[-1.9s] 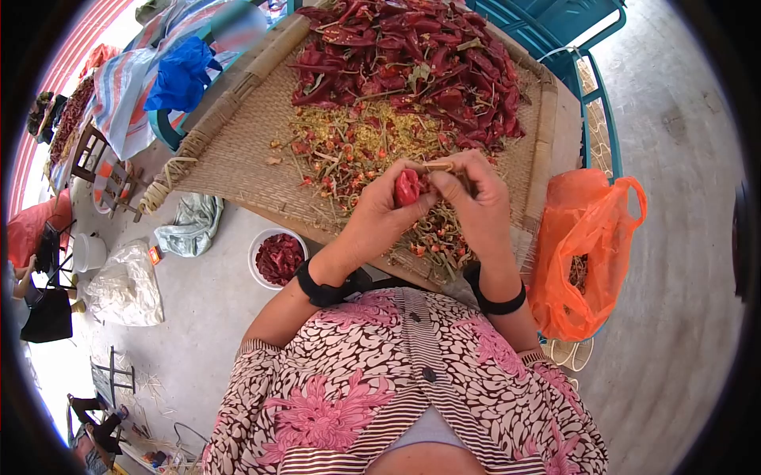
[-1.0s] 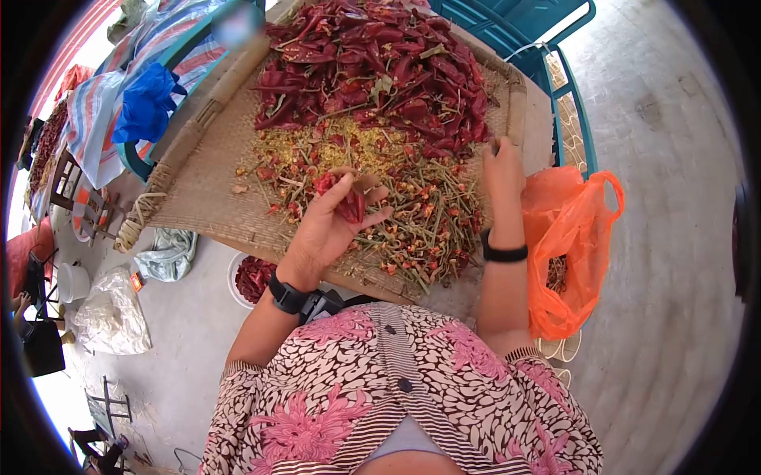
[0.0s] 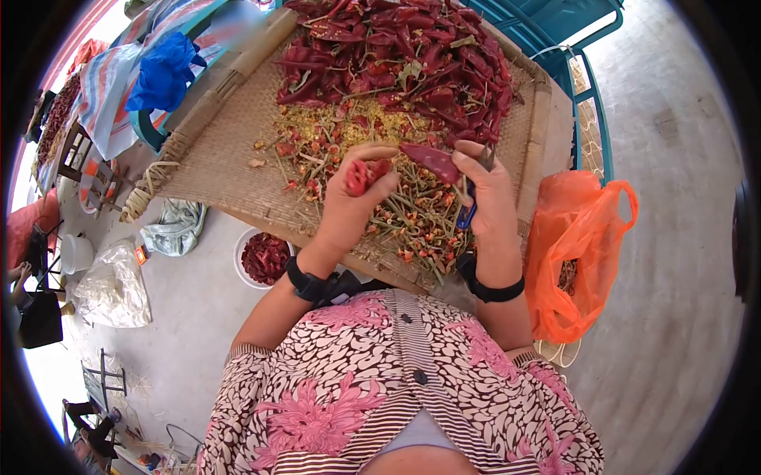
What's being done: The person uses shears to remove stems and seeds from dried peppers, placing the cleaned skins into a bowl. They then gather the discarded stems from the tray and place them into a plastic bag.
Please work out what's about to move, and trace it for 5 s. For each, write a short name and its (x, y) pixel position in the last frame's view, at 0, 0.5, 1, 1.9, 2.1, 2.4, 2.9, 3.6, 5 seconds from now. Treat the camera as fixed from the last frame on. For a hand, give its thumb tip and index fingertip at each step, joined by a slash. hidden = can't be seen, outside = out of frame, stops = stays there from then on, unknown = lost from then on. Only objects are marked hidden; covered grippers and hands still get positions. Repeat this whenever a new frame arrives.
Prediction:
small blue-handled shears: (474, 188) (461, 194) (463, 185) (514, 145) (512, 137) (509, 126) (454, 206) (451, 194) hidden
bunch of dried red peppers: (365, 176) (384, 183) (393, 188) (387, 196) (383, 192) (375, 177) (377, 178) (383, 186) (383, 189)
dried red pepper: (430, 160) (406, 181) (412, 186) hidden hidden hidden hidden hidden hidden
dried red pepper with long stem: hidden hidden hidden hidden (493, 134) (492, 132) (430, 175) (403, 179) (397, 191)
left hand: (393, 180)/(388, 150) (409, 192)/(407, 165) (417, 195)/(416, 187) (411, 209)/(414, 198) (412, 201)/(410, 189) (401, 190)/(399, 179) (413, 198)/(407, 156) (416, 194)/(414, 168) (411, 205)/(412, 196)
right hand: (458, 155)/(459, 148) (426, 193)/(428, 178) (443, 169)/(438, 171) (500, 145)/(511, 146) (499, 125)/(509, 127) (494, 121)/(505, 120) (441, 158)/(436, 159) (421, 191)/(426, 173) (410, 197)/(418, 184)

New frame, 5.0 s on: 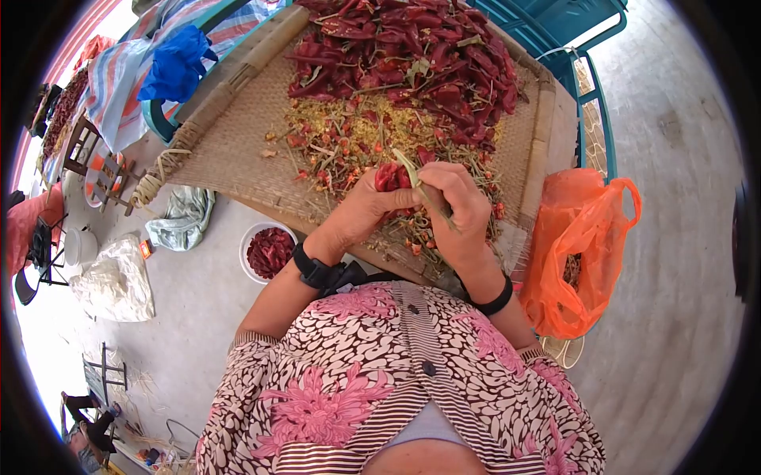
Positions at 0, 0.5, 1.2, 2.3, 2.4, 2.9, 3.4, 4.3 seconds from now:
small blue-handled shears: hidden (453, 227) (470, 210) (501, 164) (497, 175) (454, 182) stops
bunch of dried red peppers: (392, 178) (403, 197) (411, 216) (370, 168) (373, 169) (383, 167) (392, 170) (385, 184)
dried red pepper with long stem: (407, 179) (418, 202) (421, 222) hidden hidden hidden hidden hidden
dried red pepper: hidden hidden hidden (481, 133) (476, 138) (404, 165) (407, 169) (409, 190)
left hand: (419, 193)/(420, 185) (427, 223)/(432, 200) (430, 245)/(431, 229) (385, 159)/(392, 149) (390, 161)/(394, 151) (409, 174)/(406, 151) (426, 189)/(417, 159) (407, 168)/(413, 171)
right hand: (419, 185)/(427, 172) (434, 175)/(434, 178) (455, 172)/(454, 178) (485, 138)/(488, 133) (481, 147)/(484, 140) (425, 175)/(428, 165) (424, 170)/(427, 168) (429, 171)/(428, 174)

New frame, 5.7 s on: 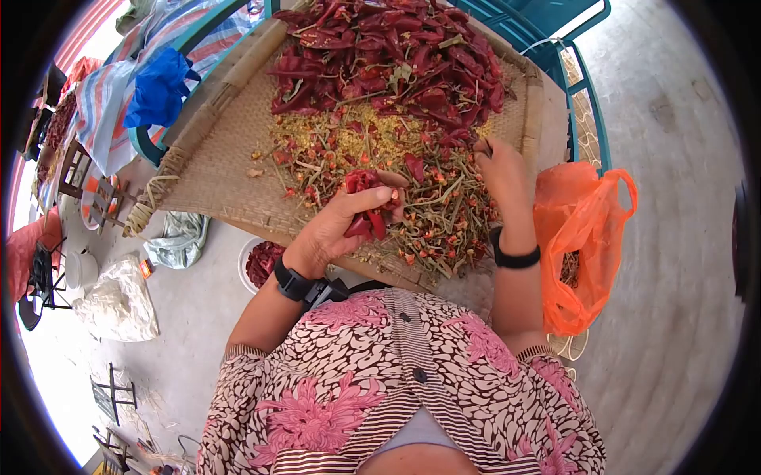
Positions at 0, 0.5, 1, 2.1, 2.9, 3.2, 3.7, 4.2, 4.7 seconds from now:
small blue-handled shears: (486, 148) (471, 138) (445, 179) (506, 165) (433, 153) (430, 151) (409, 192) (446, 150) (432, 169)
bunch of dried red peppers: (367, 202) (357, 191) (372, 182) (354, 197) (353, 189) (353, 188) (356, 181) (342, 191) (367, 179)
dried red pepper: (461, 138) (451, 128) (392, 171) hidden hidden hidden hidden hidden hidden
short dried red pepper: (414, 167) (414, 167) (414, 167) (414, 167) (414, 167) (402, 143) (362, 163) hidden hidden
curved dried red pepper: hidden hidden (458, 139) (458, 139) (458, 139) (458, 139) (458, 139) (452, 139) (400, 172)
left hand: (391, 194)/(402, 182) (379, 176)/(386, 165) (397, 183)/(394, 173) (373, 182)/(382, 178) (367, 171)/(369, 164) (370, 171)/(374, 166) (376, 170)/(371, 156) (355, 176)/(356, 163) (390, 180)/(390, 165)
right hand: (478, 156)/(481, 150) (450, 146)/(466, 139) (413, 179)/(415, 165) (485, 159)/(489, 159) (419, 157)/(434, 157) (417, 154)/(428, 147) (391, 189)/(396, 176) (452, 160)/(447, 146) (416, 173)/(413, 162)

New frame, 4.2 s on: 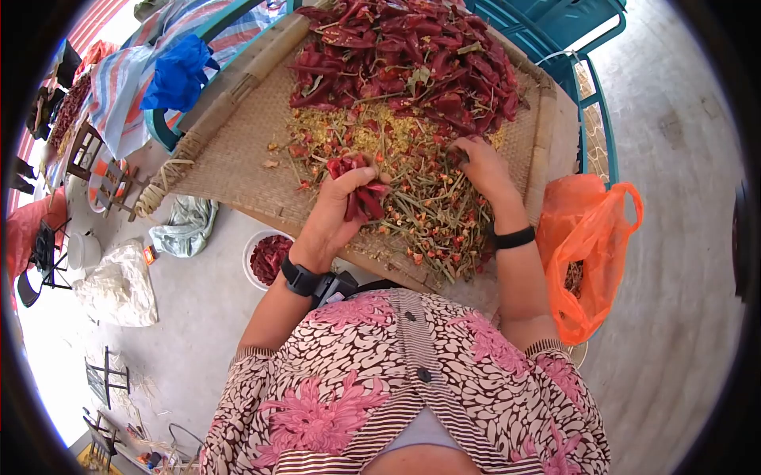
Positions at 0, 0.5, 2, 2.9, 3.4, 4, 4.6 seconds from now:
small blue-handled shears: (459, 154) (446, 170) (460, 184) (387, 247) (385, 236) (410, 264) (400, 237)
bunch of dried red peppers: (357, 186) (383, 176) (225, 255) (313, 240) (336, 247) (338, 235) (355, 237)
curved dried red pepper: (466, 144) (416, 170) hidden hidden hidden hidden hidden
left hand: (371, 173)/(372, 160) (405, 179)/(405, 164) (270, 258)/(248, 228) (332, 234)/(316, 214) (344, 228)/(337, 216) (375, 234)/(363, 222) (371, 230)/(368, 215)
right hand: (464, 164)/(460, 150) (431, 173)/(428, 163) (444, 183)/(453, 172) (374, 263)/(380, 227) (370, 256)/(380, 238) (417, 239)/(401, 267) (388, 250)/(396, 242)

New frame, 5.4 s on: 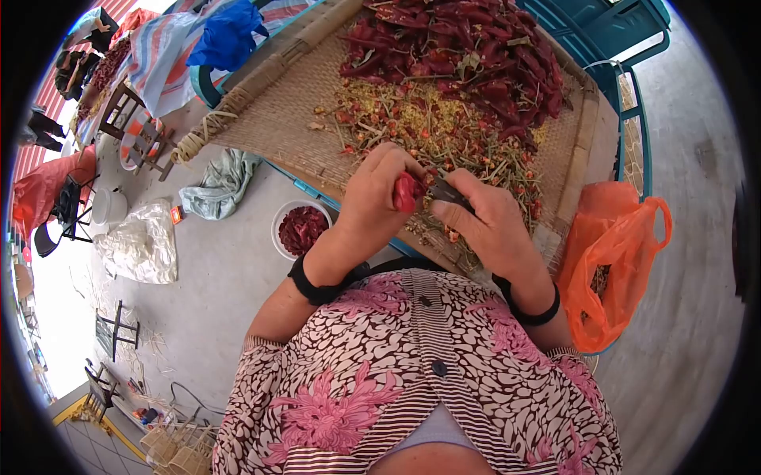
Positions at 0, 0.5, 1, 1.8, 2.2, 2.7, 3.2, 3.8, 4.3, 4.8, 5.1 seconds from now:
small blue-handled shears: (449, 194) (452, 196) (454, 196) (457, 209) (453, 208) (467, 243) (492, 233) (541, 235) (536, 250) (568, 209) (555, 154)
bunch of dried red peppers: (408, 191) (389, 186) (403, 191) (399, 198) (406, 200) (404, 217) (408, 216) (261, 228) (303, 233) stops
left hand: (416, 189)/(415, 171) (434, 201)/(432, 176) (430, 199)/(430, 187) (433, 209)/(433, 197) (433, 214)/(432, 201) (435, 231)/(433, 219) (463, 209)/(456, 206) (282, 220)/(282, 221) (274, 224)/(258, 231) (280, 227)/(286, 234) (344, 217)/(351, 196)
right hand: (435, 208)/(447, 198) (442, 205)/(441, 210) (445, 202)/(457, 195) (445, 222)/(445, 206) (442, 220)/(454, 204) (461, 222)/(452, 246) (492, 211)/(482, 239) (542, 202)/(529, 196) (537, 214)/(530, 207) (558, 189)/(547, 191) (550, 154)/(554, 151)

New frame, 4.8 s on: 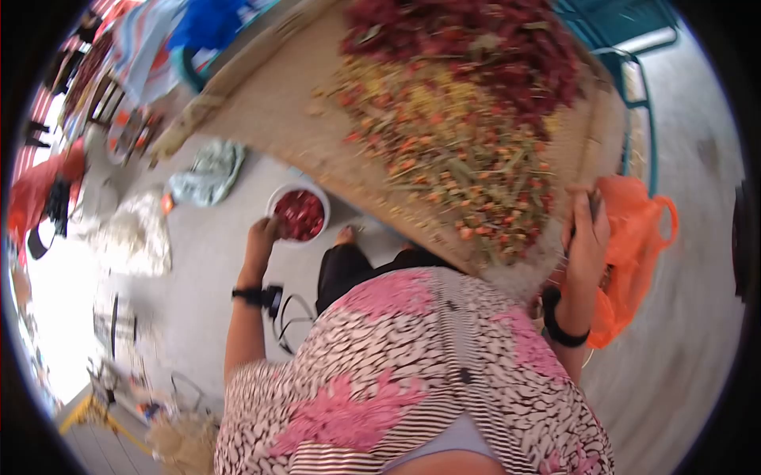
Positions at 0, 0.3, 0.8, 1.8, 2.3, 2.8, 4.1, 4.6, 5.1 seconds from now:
small blue-handled shears: (591, 214) (574, 148) (431, 179) (428, 137) (492, 43) (520, 37) (408, 141) (437, 142) (454, 151)
handful of pepper stems: hidden (536, 192) (536, 192) (529, 166) (683, 241) (646, 262) (616, 282) stops
handful of pepper stems: hidden hidden hidden hidden (478, 178) (478, 178) (474, 151) (585, 182) (653, 300)
dried red pepper: hidden hidden hidden hidden hidden hidden (458, 120) (486, 119) (498, 137)
left hand: (275, 218)/(282, 225) (349, 217)/(358, 193) (438, 136)/(464, 148) (455, 105)/(464, 137) (492, 54)/(495, 33) (517, 45)/(508, 23) (452, 120)/(443, 108) (479, 112)/(472, 109) (495, 132)/(487, 125)
right hand: (582, 192)/(570, 192) (570, 148)/(573, 145) (488, 198)/(497, 152) (549, 165)/(547, 161) (697, 254)/(687, 227) (655, 268)/(650, 266) (481, 199)/(472, 152) (607, 191)/(612, 164) (667, 306)/(665, 293)

